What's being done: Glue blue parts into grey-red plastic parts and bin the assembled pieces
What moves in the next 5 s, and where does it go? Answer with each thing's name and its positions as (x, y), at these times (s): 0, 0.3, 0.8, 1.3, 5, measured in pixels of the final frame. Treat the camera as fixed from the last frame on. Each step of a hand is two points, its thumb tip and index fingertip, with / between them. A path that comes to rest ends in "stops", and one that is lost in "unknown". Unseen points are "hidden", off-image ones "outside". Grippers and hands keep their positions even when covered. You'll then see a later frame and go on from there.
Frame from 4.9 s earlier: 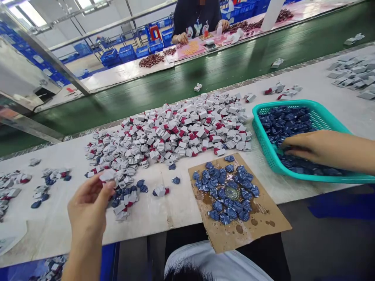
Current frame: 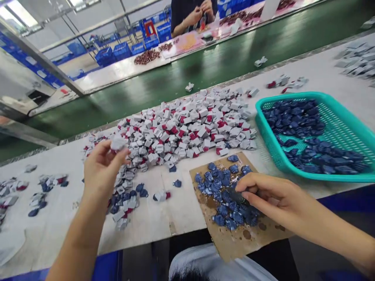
grey-red plastic part: (118, 144) (183, 216) (180, 198) (189, 205) hidden
left hand: (130, 146)/(121, 144) (189, 214)/(184, 209) (185, 200)/(181, 194) (200, 213)/(190, 195) unknown
right hand: (239, 190)/(232, 191) (238, 197)/(235, 196) (239, 198)/(244, 205) unknown

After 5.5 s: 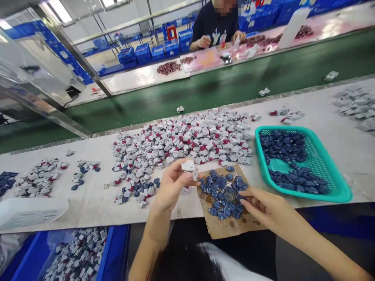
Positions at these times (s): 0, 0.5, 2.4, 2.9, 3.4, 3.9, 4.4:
grey-red plastic part: (189, 168) (186, 207) hidden hidden hidden hidden hidden
grey-red plastic part: hidden hidden (146, 115) (142, 115) (153, 137) (178, 189) (183, 191)
small blue plastic part: (240, 197) (227, 195) hidden hidden hidden hidden hidden
small blue plastic part: hidden hidden hidden (274, 160) (252, 179) (227, 202) hidden
left hand: (192, 174)/(190, 166) (192, 209)/(189, 202) (135, 167)/(120, 161) (147, 111)/(145, 110) (148, 131)/(148, 130) (182, 191)/(178, 187) (196, 198)/(190, 189)
right hand: (242, 199)/(239, 201) (231, 201)/(230, 203) (271, 166)/(270, 165) (274, 157)/(273, 162) unknown

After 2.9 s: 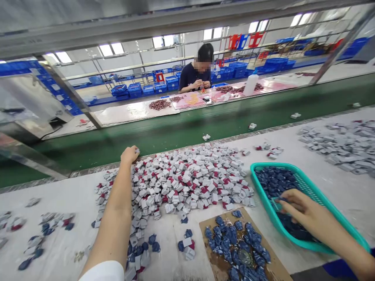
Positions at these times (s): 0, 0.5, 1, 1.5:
grey-red plastic part: (137, 151) (150, 179) (191, 266) (197, 267)
small blue plastic part: (280, 201) (267, 228) (248, 268) hidden
left hand: (142, 146)/(140, 145) (146, 175)/(145, 171) (195, 266)/(185, 252) (215, 276)/(201, 254)

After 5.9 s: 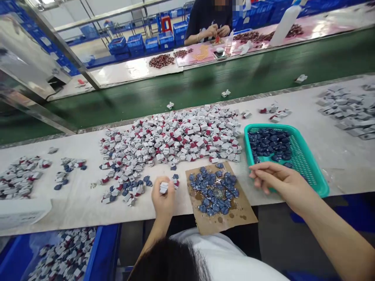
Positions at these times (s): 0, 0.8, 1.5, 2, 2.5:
grey-red plastic part: (164, 187) (175, 191) (201, 210) (184, 196) (186, 195)
small blue plastic part: hidden hidden (213, 205) (218, 192) (217, 194)
left hand: (170, 181)/(169, 186) (183, 185)/(181, 189) (211, 211)/(212, 210) (190, 201)/(187, 187) (194, 199)/(188, 190)
right hand: (255, 170)/(247, 173) (250, 177)/(239, 178) (219, 206)/(212, 202) (221, 196)/(221, 199) (223, 197)/(222, 200)

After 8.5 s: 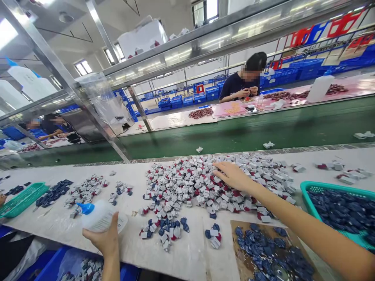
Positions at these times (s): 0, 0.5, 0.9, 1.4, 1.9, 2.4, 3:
grey-red plastic part: hidden hidden hidden (198, 161) (241, 261) (240, 251) (256, 266)
small blue plastic part: hidden hidden hidden (372, 263) (286, 277) (279, 265) (274, 274)
left hand: (119, 211)/(90, 221) (189, 142)/(184, 139) unknown

